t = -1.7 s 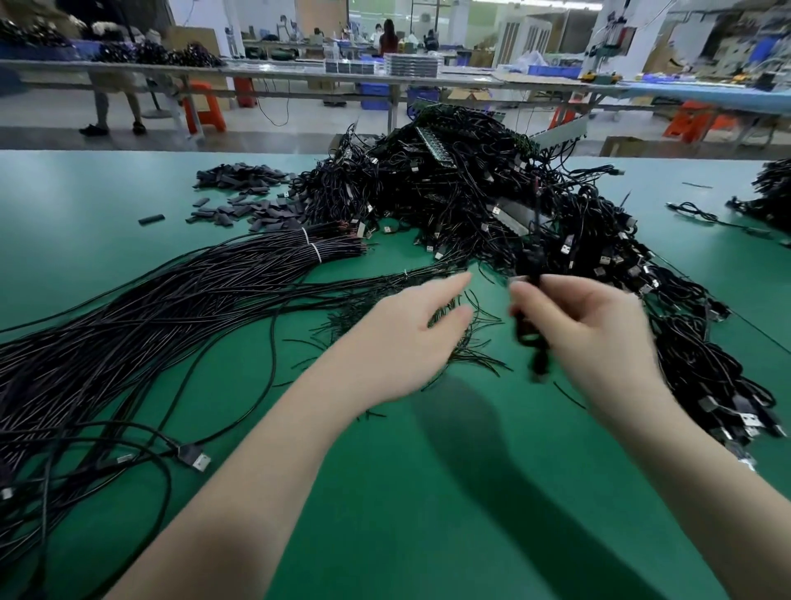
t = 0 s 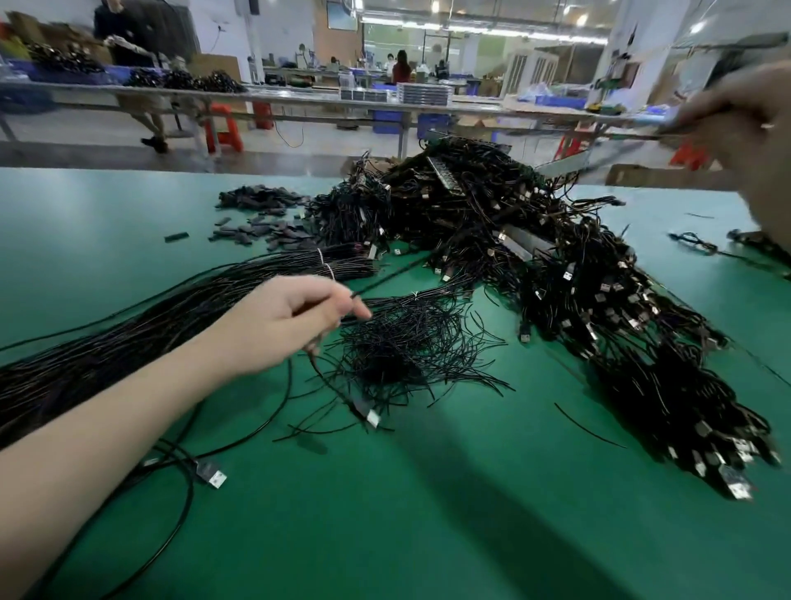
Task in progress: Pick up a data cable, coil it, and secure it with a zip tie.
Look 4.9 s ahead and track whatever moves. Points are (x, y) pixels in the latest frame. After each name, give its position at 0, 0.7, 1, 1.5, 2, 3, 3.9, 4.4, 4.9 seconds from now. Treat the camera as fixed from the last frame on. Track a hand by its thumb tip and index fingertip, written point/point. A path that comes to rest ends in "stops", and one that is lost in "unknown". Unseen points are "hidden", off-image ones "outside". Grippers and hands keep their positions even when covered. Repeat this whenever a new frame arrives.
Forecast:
black USB cable: (414, 265) (466, 414) (475, 435) (496, 456) (421, 376) (402, 313) (443, 334) (441, 347) (447, 364)
left hand: (354, 296)/(373, 313) (466, 307)/(458, 308) (428, 260)/(469, 295) (423, 244)/(451, 282) (430, 262)/(468, 308) (398, 231)/(463, 244) (455, 283)/(467, 313) (433, 364)/(441, 287) (451, 361)/(430, 364)

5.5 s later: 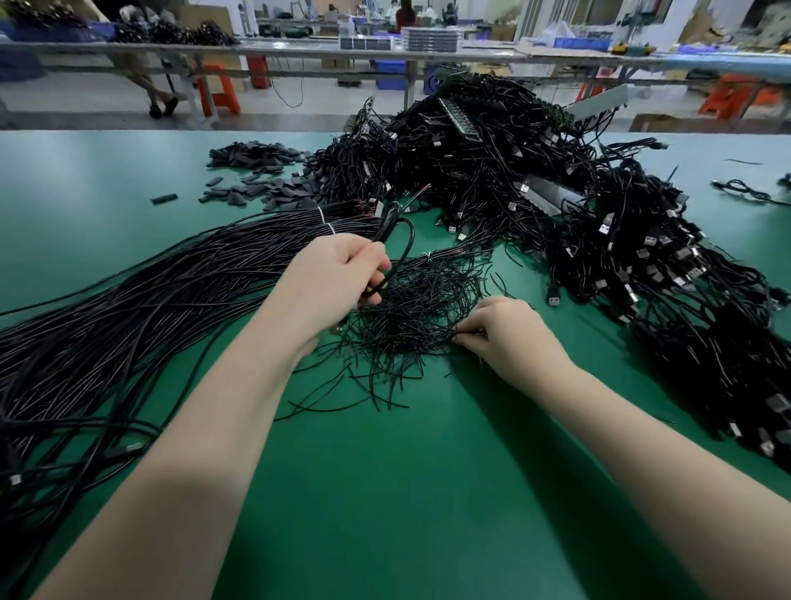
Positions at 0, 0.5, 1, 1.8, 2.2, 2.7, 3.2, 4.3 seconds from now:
black USB cable: (383, 254) (394, 257) (398, 259) (400, 262) (395, 255) (424, 304) (432, 263) (443, 297)
thin black twist tie: (451, 333) (469, 286) (476, 272) (447, 276) (470, 238) (451, 250) (445, 281) (452, 295)
left hand: (375, 244)/(389, 265) (389, 250)/(404, 273) (389, 256)/(405, 277) (391, 260)/(408, 283) (387, 253)/(406, 278) (448, 260)/(467, 286) (434, 254)/(437, 286) (444, 299)/(412, 318)
right hand: (451, 334)/(454, 329) (465, 285)/(467, 290) (475, 269)/(481, 269) (447, 271)/(452, 275) (478, 218)/(461, 229) (447, 250)/(462, 240) (468, 288)/(442, 270) (463, 288)/(474, 296)

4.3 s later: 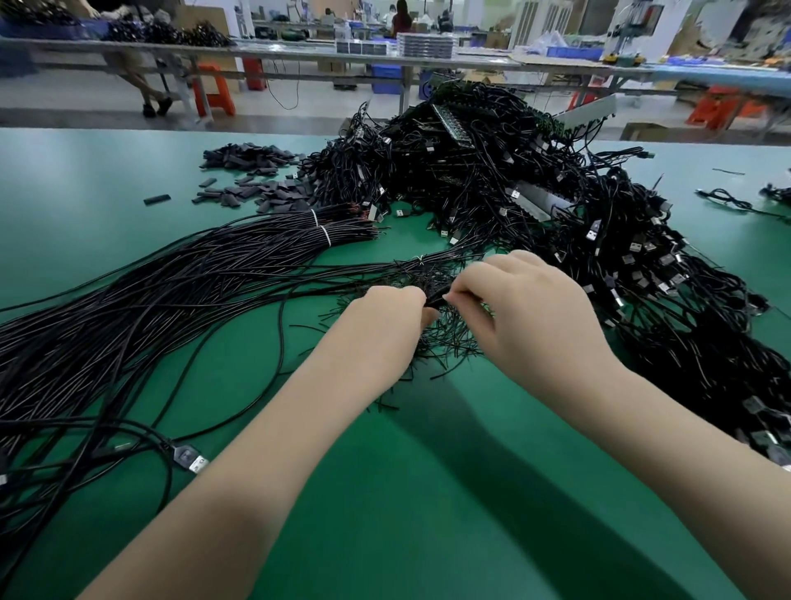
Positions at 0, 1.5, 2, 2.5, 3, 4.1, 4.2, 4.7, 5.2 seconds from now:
black USB cable: (434, 299) (451, 289) (454, 271) (456, 289) (462, 305) (464, 262) (464, 258) (472, 252) (511, 374)
thin black twist tie: (442, 298) (467, 280) (460, 266) (473, 276) (476, 295) (469, 273) (469, 269) (489, 262) (525, 365)
left hand: (434, 302)/(403, 321) (453, 263)/(477, 284) (447, 251)/(482, 273) (464, 269)/(484, 291) (477, 294)/(495, 319) (462, 269)/(468, 272) (459, 267)/(464, 262) (482, 265)/(487, 242) (497, 348)/(514, 356)
right hand: (453, 291)/(463, 299) (469, 279)/(461, 288) (471, 269)/(449, 271) (489, 275)/(471, 262) (482, 293)/(492, 281) (474, 272)/(465, 280) (473, 270)/(464, 278) (496, 274)/(501, 282) (532, 386)/(541, 369)

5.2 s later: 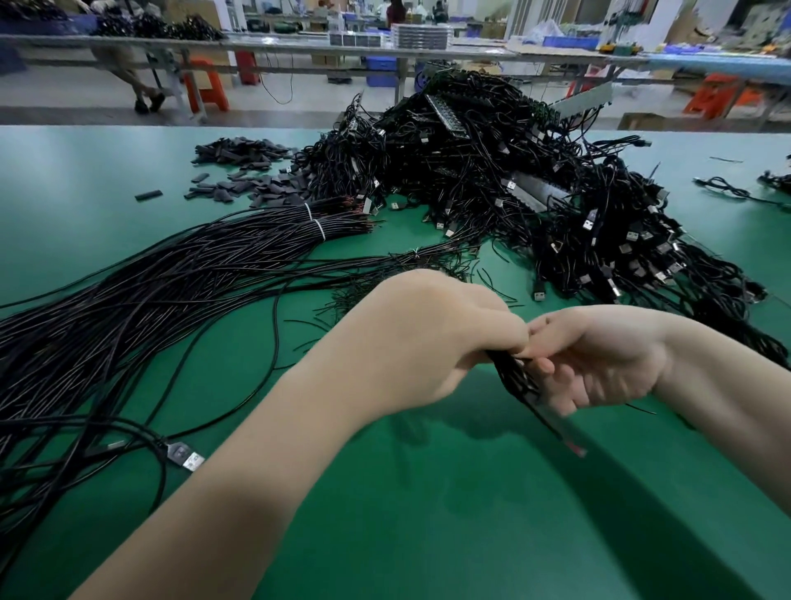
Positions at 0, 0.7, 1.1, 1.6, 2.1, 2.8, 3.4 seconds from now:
black USB cable: (507, 365) (490, 303) (476, 289) (453, 254) (454, 262) (468, 261) (654, 276)
thin black twist tie: (520, 355) (509, 303) (493, 290) (471, 255) (472, 267) (481, 267) hidden
left hand: (492, 339)/(509, 346) (508, 315)/(506, 302) (494, 303)/(484, 291) (467, 267)/(459, 253) (471, 275)/(452, 268) (489, 284)/(479, 272) (538, 339)/(540, 271)
right hand: (527, 376)/(536, 359) (514, 305)/(502, 310) (491, 284)/(498, 310) (473, 251)/(468, 262) (471, 259)/(485, 296) (488, 270)/(498, 312) (629, 254)/(624, 278)

